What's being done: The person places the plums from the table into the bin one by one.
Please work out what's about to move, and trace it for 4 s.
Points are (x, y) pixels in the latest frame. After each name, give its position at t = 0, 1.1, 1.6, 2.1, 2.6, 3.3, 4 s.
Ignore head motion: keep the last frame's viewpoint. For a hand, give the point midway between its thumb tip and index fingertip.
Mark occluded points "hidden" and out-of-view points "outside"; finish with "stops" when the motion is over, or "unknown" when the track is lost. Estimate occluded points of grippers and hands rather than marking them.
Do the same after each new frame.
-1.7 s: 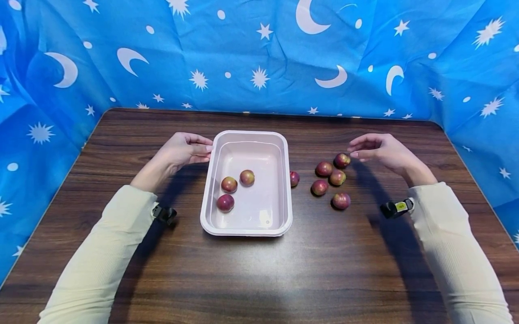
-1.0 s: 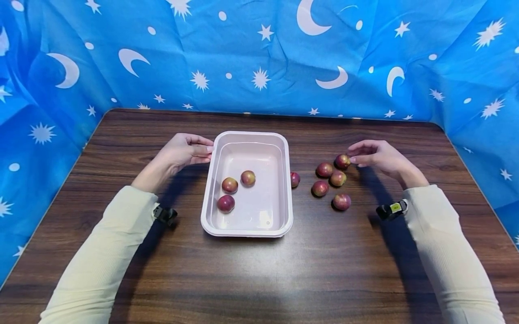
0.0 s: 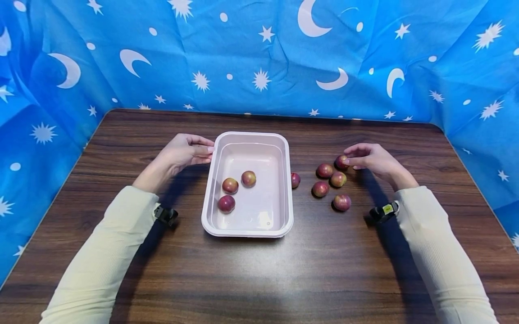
red-yellow plum: (342, 163) (342, 163) (343, 158) (343, 151) (341, 145) (334, 140) (320, 138)
right hand: (342, 157) (342, 158) (341, 152) (341, 145) (340, 141) (331, 135) (317, 134)

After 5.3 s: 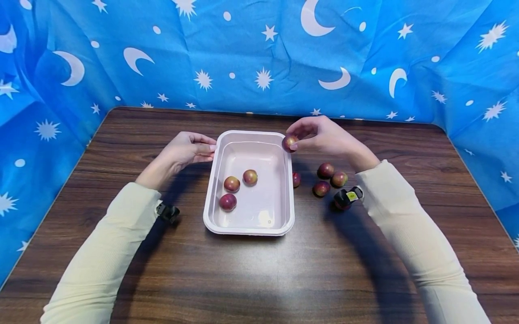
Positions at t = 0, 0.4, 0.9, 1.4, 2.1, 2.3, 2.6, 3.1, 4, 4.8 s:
red-yellow plum: (290, 143) (284, 148) (258, 159) stops
right hand: (285, 140) (280, 145) (276, 150) (283, 148) (299, 148) (305, 148) (314, 147) (327, 148) (345, 167) (345, 187)

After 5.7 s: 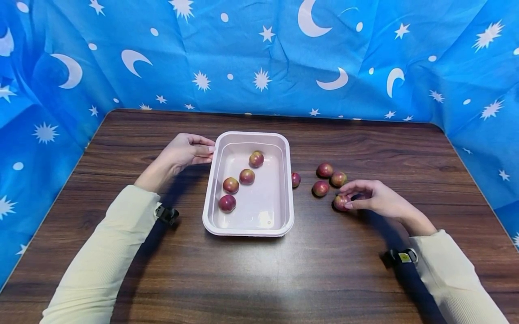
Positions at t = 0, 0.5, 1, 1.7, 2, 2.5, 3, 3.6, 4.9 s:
red-yellow plum: (341, 202) (341, 202) (341, 203) (342, 200) (344, 198) (348, 189) (348, 179) (343, 165) (307, 144)
right hand: (341, 199) (341, 199) (341, 199) (344, 197) (344, 194) (349, 185) (349, 173) (344, 160) (304, 139)

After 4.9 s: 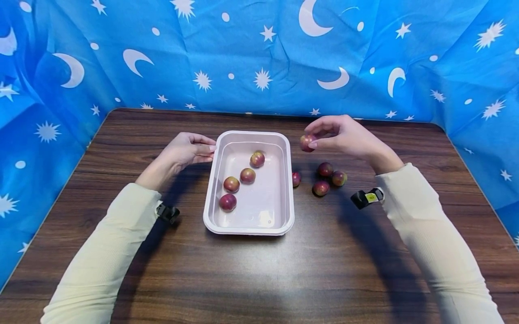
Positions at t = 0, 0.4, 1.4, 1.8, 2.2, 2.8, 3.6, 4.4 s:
red-yellow plum: (307, 143) (291, 145) (262, 216) stops
right hand: (304, 138) (288, 141) (277, 147) (282, 146) (290, 146) (306, 146) (328, 150) (340, 163)

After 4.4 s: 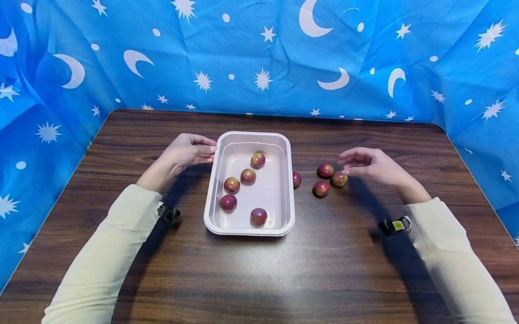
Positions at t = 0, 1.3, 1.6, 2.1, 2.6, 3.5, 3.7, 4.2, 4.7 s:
red-yellow plum: (339, 179) (339, 179) (339, 179) (339, 179) (339, 179) (344, 173) (344, 171) (344, 167) (338, 160)
right hand: (340, 164) (338, 175) (338, 175) (338, 175) (338, 174) (342, 167) (342, 165) (341, 161) (336, 155)

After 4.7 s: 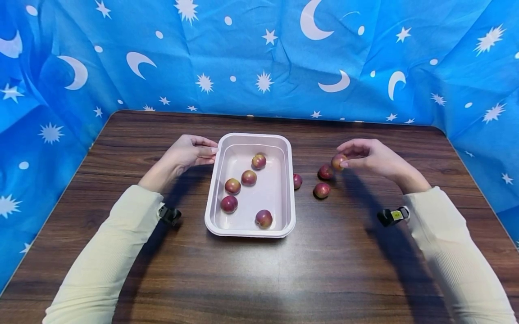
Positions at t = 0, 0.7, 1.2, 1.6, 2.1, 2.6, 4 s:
red-yellow plum: (339, 162) (327, 153) (315, 148) (307, 146) (296, 146) (286, 152) (245, 221)
right hand: (337, 157) (324, 148) (312, 143) (303, 141) (292, 142) (281, 148) (293, 148)

